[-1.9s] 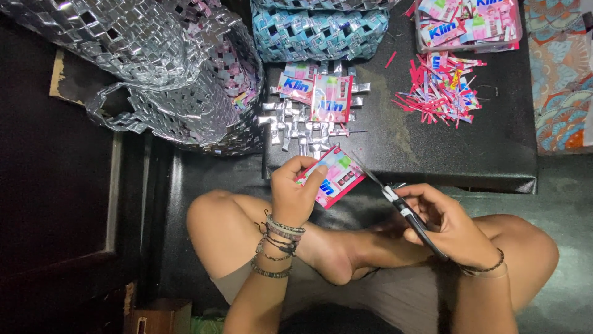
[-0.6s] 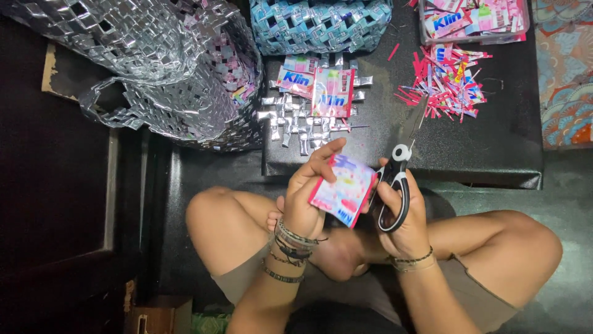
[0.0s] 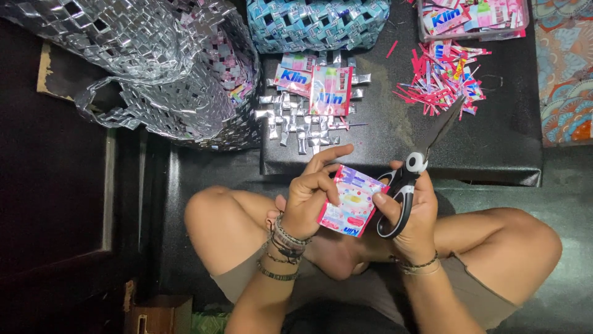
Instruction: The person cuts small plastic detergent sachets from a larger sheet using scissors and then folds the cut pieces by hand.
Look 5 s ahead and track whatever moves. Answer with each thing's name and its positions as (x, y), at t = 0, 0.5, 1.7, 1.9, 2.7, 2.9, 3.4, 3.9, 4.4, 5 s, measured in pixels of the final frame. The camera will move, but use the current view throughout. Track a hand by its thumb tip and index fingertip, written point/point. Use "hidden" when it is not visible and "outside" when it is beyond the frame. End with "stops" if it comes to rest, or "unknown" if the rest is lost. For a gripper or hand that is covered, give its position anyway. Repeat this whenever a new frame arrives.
black and white scissors: (413, 167) (414, 163) (397, 150) (387, 162) (367, 186) stops
pink Klin detergent sachet: (352, 201) (355, 186) (348, 179) (331, 167) (310, 157) (311, 160) (309, 161) (308, 162) (315, 164) (319, 166)
left hand: (339, 180)/(338, 206) (354, 185)/(349, 170) (358, 180)/(349, 177) (341, 166)/(333, 171) (318, 155)/(314, 156) (319, 157)/(315, 161) (324, 161)/(316, 156) (320, 165)/(312, 157) (327, 166)/(320, 161) (330, 167)/(323, 167)
right hand: (373, 196)/(396, 164) (375, 184)/(403, 158) (365, 179)/(384, 150) (373, 185)/(376, 152) (363, 215)/(360, 183) (363, 217)/(361, 185) stops

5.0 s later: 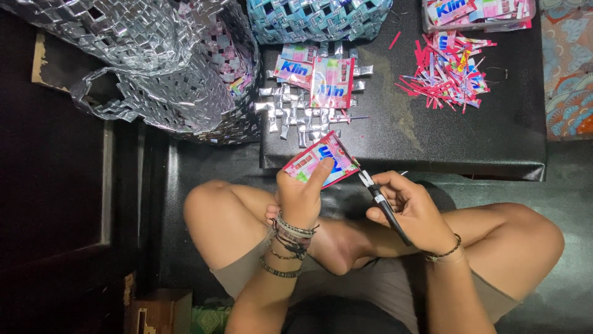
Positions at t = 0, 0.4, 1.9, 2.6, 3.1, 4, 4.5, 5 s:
black and white scissors: (370, 184) (370, 182) (417, 140) (444, 110) stops
pink Klin detergent sachet: (322, 162) (323, 164) (316, 149) (333, 166) (349, 158) (291, 125) stops
left hand: (333, 163)/(325, 163) (335, 166)/(325, 166) (302, 155)/(307, 147) (305, 164)/(292, 142) (348, 172)/(344, 169) (291, 136)/(285, 126) (287, 131)/(283, 122) (291, 133)/(285, 118)
right hand: (366, 214)/(364, 185) (366, 212)/(365, 183) (418, 175)/(438, 140) (361, 177)/(360, 151) (366, 166)/(369, 166) (334, 155)/(340, 131) (314, 72)/(314, 53) (308, 62)/(305, 52)

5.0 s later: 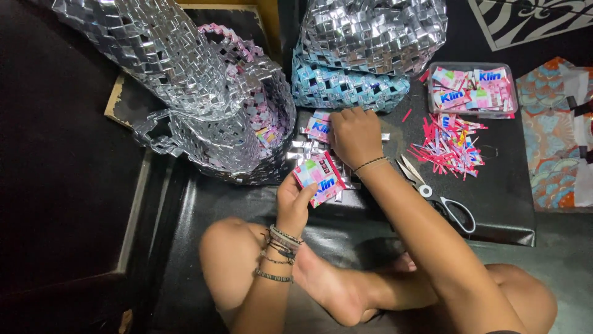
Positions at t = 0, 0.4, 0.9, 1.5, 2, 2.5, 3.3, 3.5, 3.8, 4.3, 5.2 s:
pink Klin detergent sachet: (319, 178) (319, 180) (363, 169) (366, 179) stops
small cut sachet piece: (322, 116) (361, 132) (413, 151) (378, 162) (371, 166) stops
left hand: (317, 185)/(312, 172) (315, 185)/(312, 173) (355, 166)/(352, 164) (358, 175)/(362, 169) (359, 168)/(365, 166) (353, 173)/(361, 162) (355, 173)/(363, 163) stops
right hand: (335, 127)/(334, 120) (363, 127)/(358, 126) (413, 159)/(417, 158) (391, 163)/(389, 156) (380, 167)/(381, 156) (368, 177)/(381, 151) (375, 175)/(385, 154) (383, 173)/(389, 155) (386, 172)/(390, 158) (386, 171)/(390, 160) (389, 170)/(388, 155)

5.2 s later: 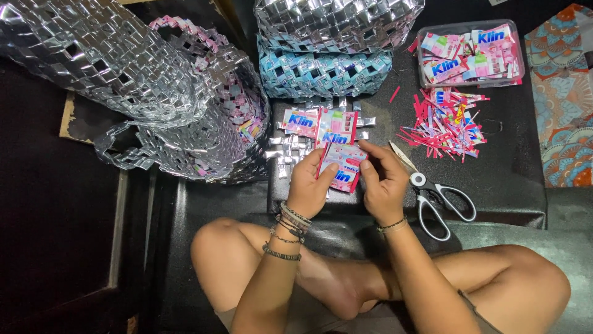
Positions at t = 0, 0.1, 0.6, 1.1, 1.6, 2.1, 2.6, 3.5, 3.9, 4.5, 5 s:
right hand: (362, 160)/(360, 143) (363, 160)/(361, 143) (355, 164)/(362, 141) (348, 166)/(353, 141) (350, 168)/(356, 139) (352, 168)/(353, 143) (356, 161)/(356, 139) (343, 177)/(350, 143) (341, 173)/(350, 142) (344, 173)/(350, 142) (347, 173)/(351, 140)

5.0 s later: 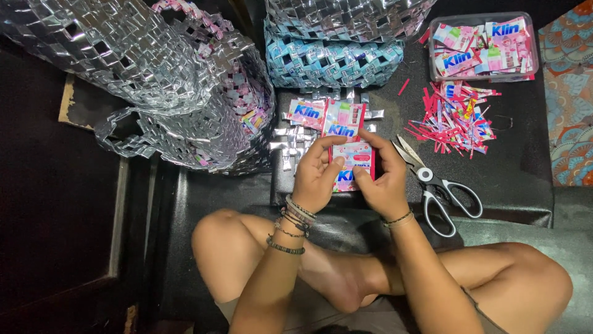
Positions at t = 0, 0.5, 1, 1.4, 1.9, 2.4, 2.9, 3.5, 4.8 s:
pink Klin detergent sachet: (351, 173) (352, 172) (352, 172) (351, 173) (353, 178) (352, 179) (356, 167) (370, 151) (375, 174)
small cut sachet piece: (353, 156) (353, 156) (352, 155) (352, 156) (353, 161) (354, 161) (356, 156) (364, 144) (365, 171)
left hand: (340, 158)/(345, 139) (340, 157)/(347, 141) (339, 157)/(346, 141) (339, 156)/(347, 140) (338, 156)/(349, 144) (335, 156)/(348, 146) (343, 160)/(341, 136) (347, 161)/(351, 162) (332, 159)/(337, 163)
right hand: (354, 169)/(360, 135) (360, 168)/(365, 131) (361, 169)/(366, 131) (361, 167)/(365, 136) (374, 151)/(362, 147) (375, 149)/(363, 146) (366, 156)/(370, 157) (381, 154)/(383, 151) (383, 159)/(381, 151)

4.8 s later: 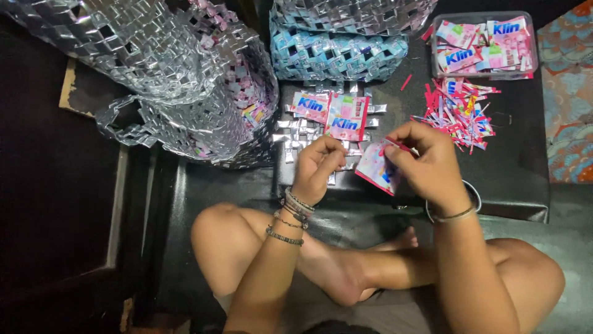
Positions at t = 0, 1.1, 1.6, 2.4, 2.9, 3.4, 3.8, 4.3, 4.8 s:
black and white scissors: (468, 192) (468, 192) (432, 189) (376, 201) (376, 199) (374, 197) (375, 197) (384, 194) (383, 191)
pink Klin detergent sachet: (383, 168) (375, 155) (375, 152) (366, 145) (366, 145) (366, 144) (367, 144) (379, 139) (380, 136)
small cut sachet piece: (372, 165) (358, 155) (358, 152) (349, 148) (350, 149) (349, 148) (350, 148) (361, 145) (356, 136)
left hand: (341, 151)/(344, 156) (350, 152)/(343, 166) (350, 151)/(342, 167) (343, 148)/(339, 163) (342, 143)/(339, 167) (341, 144)/(339, 167) (343, 144)/(340, 166) (373, 167)/(344, 126) (372, 161)/(366, 136)
right hand: (391, 153)/(389, 145) (448, 202)/(465, 174) (438, 227)/(455, 194) (373, 234)/(378, 204) (373, 223)/(377, 201) (371, 223)/(375, 200) (372, 222)/(377, 200) (377, 218)/(384, 196) (378, 216)/(385, 195)

